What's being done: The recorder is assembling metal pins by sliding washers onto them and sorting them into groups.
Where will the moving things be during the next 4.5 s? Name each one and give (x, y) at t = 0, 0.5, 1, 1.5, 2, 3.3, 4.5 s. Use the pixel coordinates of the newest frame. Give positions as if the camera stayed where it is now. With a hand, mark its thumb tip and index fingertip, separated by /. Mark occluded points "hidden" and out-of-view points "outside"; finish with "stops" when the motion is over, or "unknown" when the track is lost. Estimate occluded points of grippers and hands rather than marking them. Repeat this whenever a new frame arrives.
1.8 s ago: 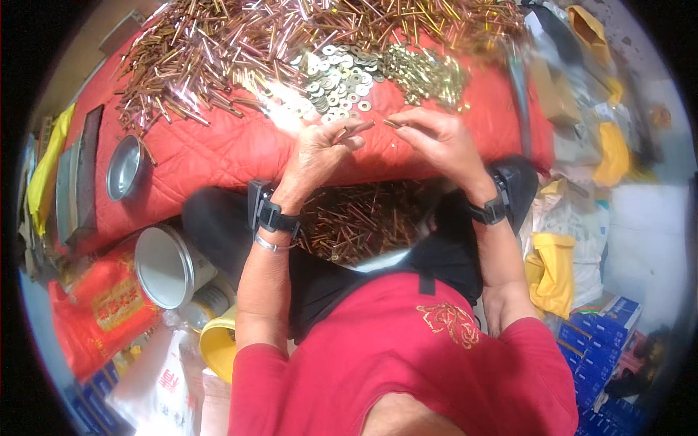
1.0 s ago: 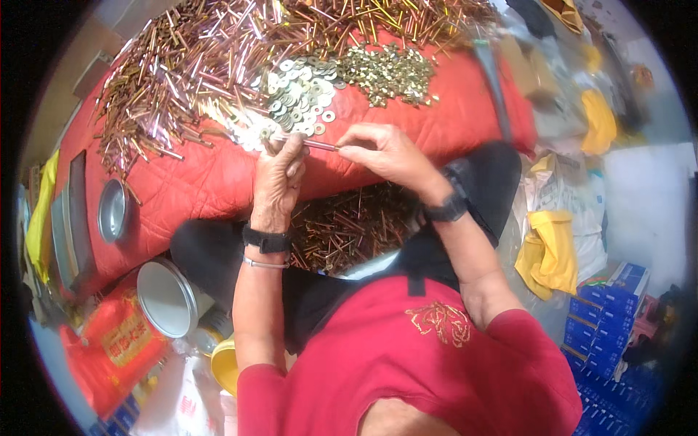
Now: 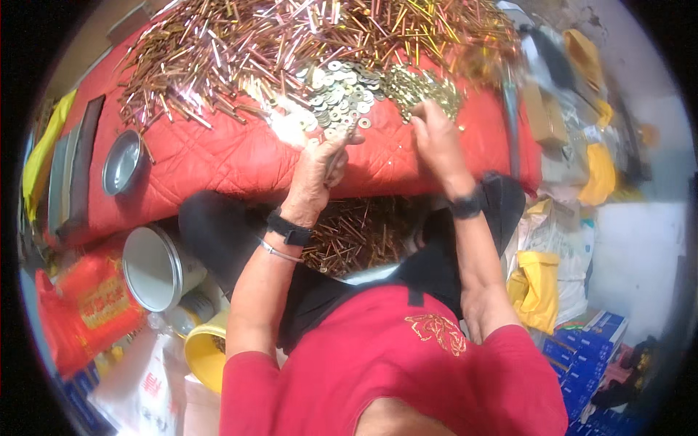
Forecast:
copper-colored metal sleeve: (336, 158) (351, 160) (364, 152) (367, 154) (367, 151) hidden hidden
brass threaded pin: (341, 148) (363, 149) (370, 148) (373, 150) (372, 147) hidden hidden
copper-colored metal sleeve: hidden (330, 145) (333, 146) (337, 148) (334, 147) (330, 158) (312, 154)
left hand: (343, 132)/(355, 138) (358, 148)/(368, 158) (362, 151)/(366, 164) (364, 153)/(369, 167) (362, 151)/(367, 164) (355, 153)/(359, 152) (310, 121)/(319, 122)
right hand: (412, 120)/(413, 115) (380, 133)/(376, 129) (378, 128)/(371, 108) (380, 131)/(376, 106) (377, 133)/(373, 110) (437, 69)/(445, 66) (394, 141)/(394, 139)

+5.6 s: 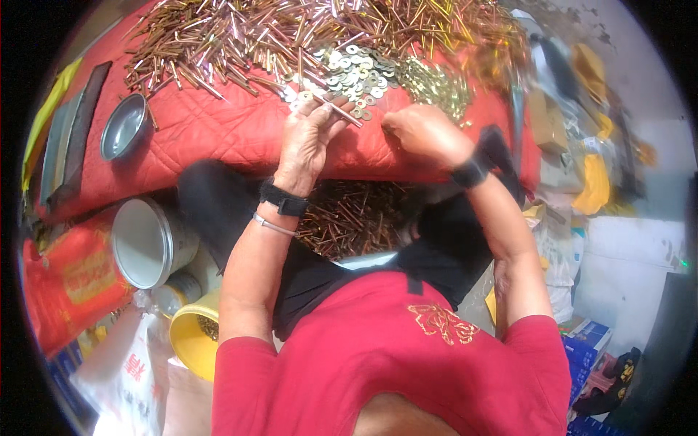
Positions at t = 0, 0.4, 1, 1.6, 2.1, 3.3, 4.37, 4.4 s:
copper-colored metal sleeve: (339, 111) (344, 111) (336, 106) (350, 111) (327, 130) (351, 122) (376, 137) (379, 137)
brass threaded pin: (387, 130) (376, 123) (372, 118) (355, 113) (329, 124) (358, 113) (387, 132) (388, 134)
flat metal washer: (387, 132) (384, 127) (379, 121) hidden hidden hidden hidden hidden
left hand: (328, 101)/(332, 94) (326, 101)/(332, 97) (323, 101)/(326, 96) (345, 114)/(344, 111) (331, 104)/(342, 107) (353, 114)/(362, 118) (380, 130)/(379, 144) (379, 131)/(379, 145)
right hand: (399, 130)/(391, 126) (386, 129)/(377, 116) (382, 123)/(375, 109) (358, 99)/(362, 83) (418, 113)/(415, 111) (411, 94)/(409, 91) (399, 127)/(393, 101) (400, 127)/(392, 102)

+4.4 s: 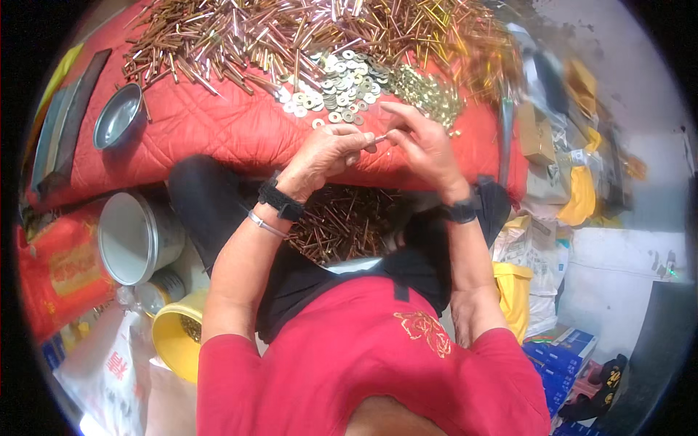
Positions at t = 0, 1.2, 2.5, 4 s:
left hand: (371, 135)/(370, 150) (373, 136)/(370, 146) (376, 139)/(371, 150) (345, 140)/(345, 122)
right hand: (391, 133)/(385, 107) (385, 125)/(383, 100) (383, 130)/(387, 100) (415, 97)/(414, 89)

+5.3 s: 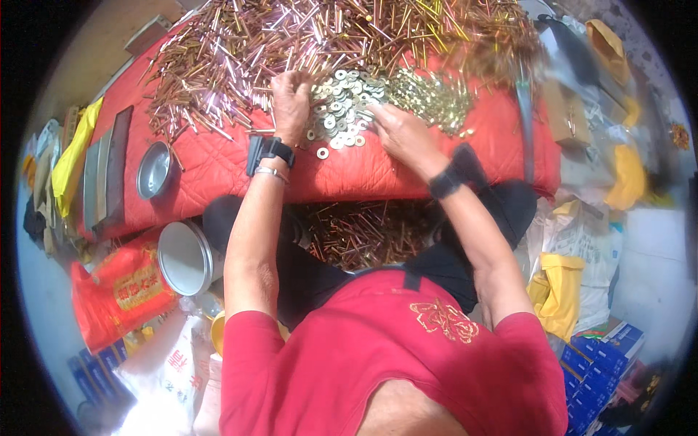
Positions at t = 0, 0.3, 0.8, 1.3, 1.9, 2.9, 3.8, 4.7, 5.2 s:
brass threaded pin: hidden (401, 123) (398, 133) (395, 135) (388, 151) (351, 136) (387, 152) (395, 161) (392, 162)
copper-colored metal sleeve: hidden hidden (318, 115) (341, 133) (368, 157) (354, 146) (378, 160) (386, 165) (384, 167)
bunch of copper-colored sleeves: hidden (270, 91) (313, 128) (330, 147) (348, 169) (337, 128) (357, 148) (366, 152) (365, 152)
flat metal washer: hidden (387, 122) (388, 122) (394, 138) (396, 151) hidden hidden hidden hidden
left hand: (308, 82)/(305, 74) (266, 76)/(272, 75) (307, 109)/(305, 100) (321, 127)/(322, 123) (369, 155)/(367, 161) (346, 133)/(354, 134) (369, 159)/(375, 168) (375, 167)/(380, 176) (373, 164)/(380, 176)
right hand: (376, 124)/(369, 111) (405, 128)/(401, 116) (404, 136)/(398, 135) (404, 133)/(398, 130) (403, 154)/(393, 144) (410, 121)/(406, 113) (398, 147)/(395, 141) (399, 140)/(398, 114) (398, 146)/(396, 118)

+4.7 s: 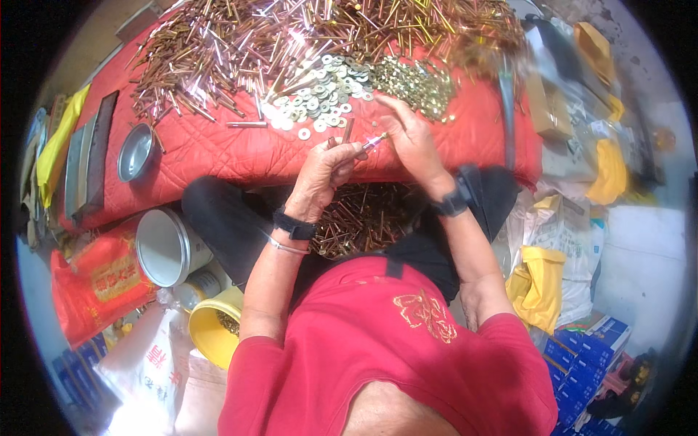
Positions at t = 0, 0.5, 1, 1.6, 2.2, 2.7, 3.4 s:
brass threaded pin: (376, 141) (373, 143) (371, 142) (371, 140) (371, 156) hidden hidden
copper-colored metal sleeve: (368, 145) (365, 147) (364, 148) (363, 145) (366, 161) hidden hidden
bunch of copper-colored sleeves: (347, 132) (347, 132) (345, 132) (344, 130) (355, 148) (329, 144) (330, 128)
left hand: (356, 146)/(361, 156) (354, 144)/(360, 156) (354, 146)/(359, 155) (353, 143)/(357, 155) (358, 160)/(357, 172) (324, 119)/(344, 130) (336, 128)/(341, 127)
right hand: (381, 120)/(380, 94) (379, 126)/(379, 99) (377, 130)/(381, 102) (380, 123)/(384, 97) (371, 135)/(359, 132) (427, 54)/(424, 53) (381, 129)/(383, 121)

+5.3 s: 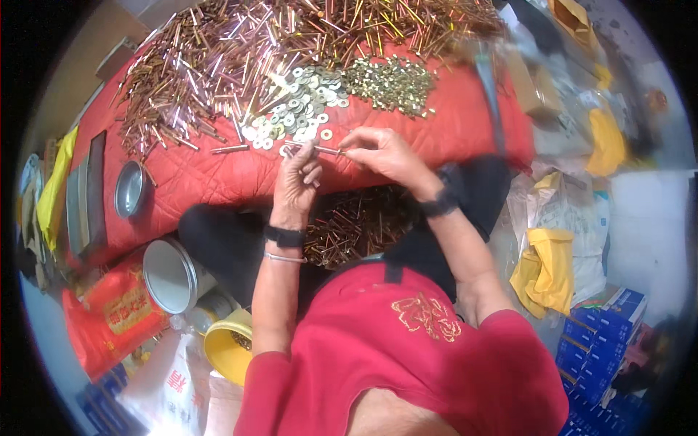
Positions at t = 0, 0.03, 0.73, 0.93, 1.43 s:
bunch of copper-colored sleeves: (314, 148) (315, 146) (318, 156) (326, 155) (345, 155)
brass threaded pin: (339, 153) (337, 149) (319, 146) (332, 142) (352, 147)
left hand: (309, 143)/(315, 142) (309, 142)/(314, 141) (314, 143)/(331, 140) (324, 147)/(340, 150) (341, 156)/(351, 162)
right hand: (351, 151)/(344, 147) (348, 148)/(342, 144) (374, 107)/(375, 103) (365, 116)/(363, 108) (362, 143)/(351, 133)

